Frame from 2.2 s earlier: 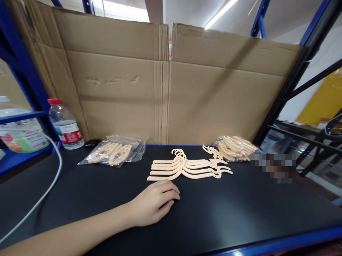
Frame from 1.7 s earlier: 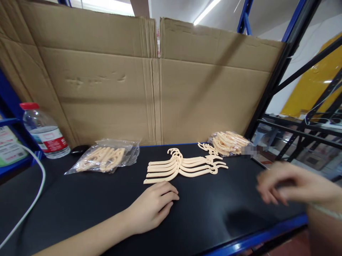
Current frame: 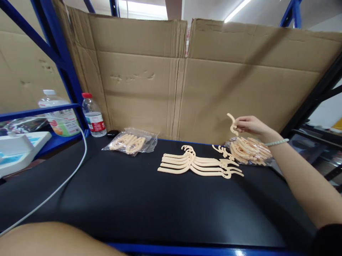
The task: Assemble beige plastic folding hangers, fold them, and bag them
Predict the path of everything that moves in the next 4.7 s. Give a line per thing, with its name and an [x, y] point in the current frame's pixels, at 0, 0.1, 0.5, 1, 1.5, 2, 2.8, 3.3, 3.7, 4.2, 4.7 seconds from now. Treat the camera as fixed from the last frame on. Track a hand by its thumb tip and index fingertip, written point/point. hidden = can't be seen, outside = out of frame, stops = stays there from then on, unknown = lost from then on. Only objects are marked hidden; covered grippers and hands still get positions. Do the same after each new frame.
beige plastic folding hanger: [190, 169] [190, 169] [190, 168] [190, 167] [204, 162] [207, 162] [201, 166] [199, 162] [197, 163] [200, 151] [194, 161]
beige hanger end piece: [233, 126] [221, 133] [176, 169] [158, 155] [159, 156] [161, 159] [158, 161] [153, 162] [156, 162] [156, 164] [151, 178]
right hand: [231, 126]/[232, 130] [222, 133]/[222, 136] [182, 164]/[180, 166] [197, 171]/[198, 174] [206, 167]/[206, 165] [210, 169]/[206, 170] [209, 177]/[200, 173] [207, 174]/[201, 170] [206, 175]/[202, 174] [208, 166]/[206, 163] [200, 173]/[196, 171]

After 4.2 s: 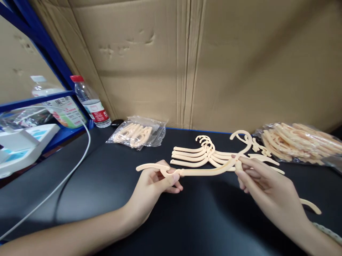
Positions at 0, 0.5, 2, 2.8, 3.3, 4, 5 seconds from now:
beige plastic folding hanger: [236, 159] [217, 171] [213, 166] stops
beige plastic folding hanger: [208, 159] [208, 159] [208, 159] [208, 159] [208, 159] [208, 159] [212, 142]
beige hanger end piece: [161, 169] [153, 190] [162, 167] stops
beige hanger end piece: hidden hidden hidden hidden [241, 144] [194, 189] [197, 187]
left hand: [182, 173]/[177, 178] [192, 220]/[210, 199] [207, 210]/[209, 176] [207, 223]/[215, 187] [209, 216]/[221, 192] [214, 202]/[205, 205] [201, 205]/[204, 211]
right hand: [239, 172]/[234, 166] [224, 178]/[218, 175] [271, 143]/[261, 143] [268, 146]/[266, 152] [257, 148]/[259, 146] [226, 178]/[221, 176] [238, 151]/[236, 153]

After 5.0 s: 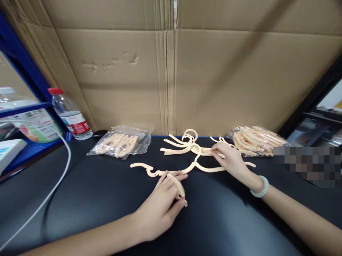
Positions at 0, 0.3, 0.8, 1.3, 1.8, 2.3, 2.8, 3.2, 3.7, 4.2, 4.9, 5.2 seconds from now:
beige plastic folding hanger: [192, 146] [203, 136] [215, 146] [217, 152] [214, 155] [212, 160] [202, 156] [203, 145] [196, 160] [194, 168] [196, 167] [198, 167]
beige hanger end piece: [179, 186] [179, 185] [149, 155] [151, 156] [154, 159] [152, 162] [145, 162] [148, 165] [147, 190] [146, 181] [149, 173] [149, 172]
left hand: [183, 201]/[185, 206] [184, 199]/[185, 204] [164, 158]/[160, 161] [163, 161]/[159, 164] [167, 165]/[161, 168] [168, 171]/[158, 171] [164, 167]/[155, 169] [163, 164]/[159, 165] [181, 225]/[199, 214] [182, 215]/[189, 187] [179, 205]/[184, 177] [180, 202]/[187, 179]
right hand: [213, 152]/[211, 153] [220, 145]/[216, 141] [220, 154]/[219, 154] [222, 157]/[219, 155] [222, 158]/[218, 156] [221, 162]/[218, 162] [217, 164]/[215, 166] [219, 159]/[217, 160] [209, 168]/[211, 172] [210, 174]/[210, 177] [211, 171]/[207, 169] [294, 128]/[285, 129]

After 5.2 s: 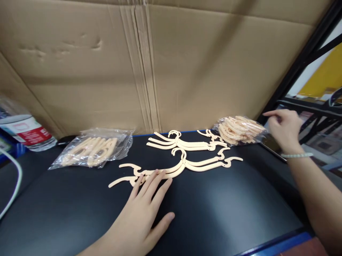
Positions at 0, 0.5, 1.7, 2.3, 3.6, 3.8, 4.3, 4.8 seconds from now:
beige hanger end piece: hidden hidden hidden hidden [208, 134] [208, 133] [169, 171] [151, 178]
left hand: [168, 208]/[174, 181] [168, 206]/[175, 183] [172, 234]/[189, 216] [166, 205]/[175, 181] [167, 207]/[176, 181] [167, 207]/[177, 183] [169, 197]/[169, 171] [157, 175]/[157, 183]
right hand: [272, 116]/[263, 118] [277, 134]/[269, 136] [209, 149]/[207, 147] [209, 147]/[206, 145] [215, 138]/[213, 140] [214, 136]/[214, 140] [183, 171]/[179, 168] [197, 152]/[194, 151]

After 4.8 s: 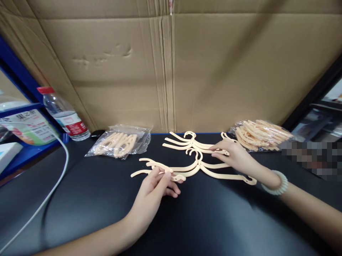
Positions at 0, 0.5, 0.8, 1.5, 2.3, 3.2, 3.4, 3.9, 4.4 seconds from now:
beige plastic folding hanger: [191, 147] [192, 146] [193, 140] [206, 147] [205, 152] [203, 150] [201, 152] [196, 141] [195, 141]
beige hanger end piece: [169, 171] [156, 163] [142, 148] [147, 146] [144, 150] [148, 151] [147, 152] [138, 153] [141, 161]
left hand: [175, 169]/[174, 177] [172, 165]/[166, 168] [158, 151]/[156, 152] [158, 152]/[156, 155] [160, 160]/[151, 161] [162, 160]/[156, 162] [162, 164]/[154, 164] [154, 156]/[152, 155] [182, 208]/[194, 201]
right hand: [213, 153]/[209, 152] [214, 152]/[215, 153] [219, 147]/[218, 147] [227, 148]/[224, 146] [227, 150]/[223, 150] [228, 149]/[225, 148] [227, 152]/[222, 151] [227, 154]/[222, 151] [224, 157]/[221, 157]

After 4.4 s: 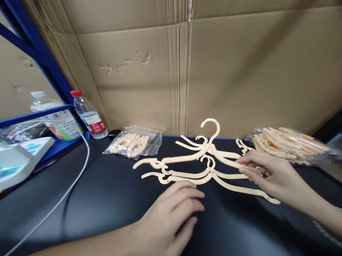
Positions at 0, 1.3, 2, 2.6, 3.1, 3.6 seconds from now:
beige plastic folding hanger: [208, 147] [212, 177] [213, 174] stops
beige hanger end piece: [153, 163] [159, 178] [162, 176] [153, 175] [154, 177] hidden
left hand: [194, 218]/[208, 213] [191, 208]/[207, 190] [192, 211]/[206, 188] [183, 191]/[191, 168] [184, 188]/[193, 167] [181, 182]/[182, 165]
right hand: [241, 167]/[239, 166] [234, 188]/[236, 186] [224, 185]/[220, 160] [229, 184]/[223, 169] [230, 182]/[227, 176] [229, 182]/[228, 176]

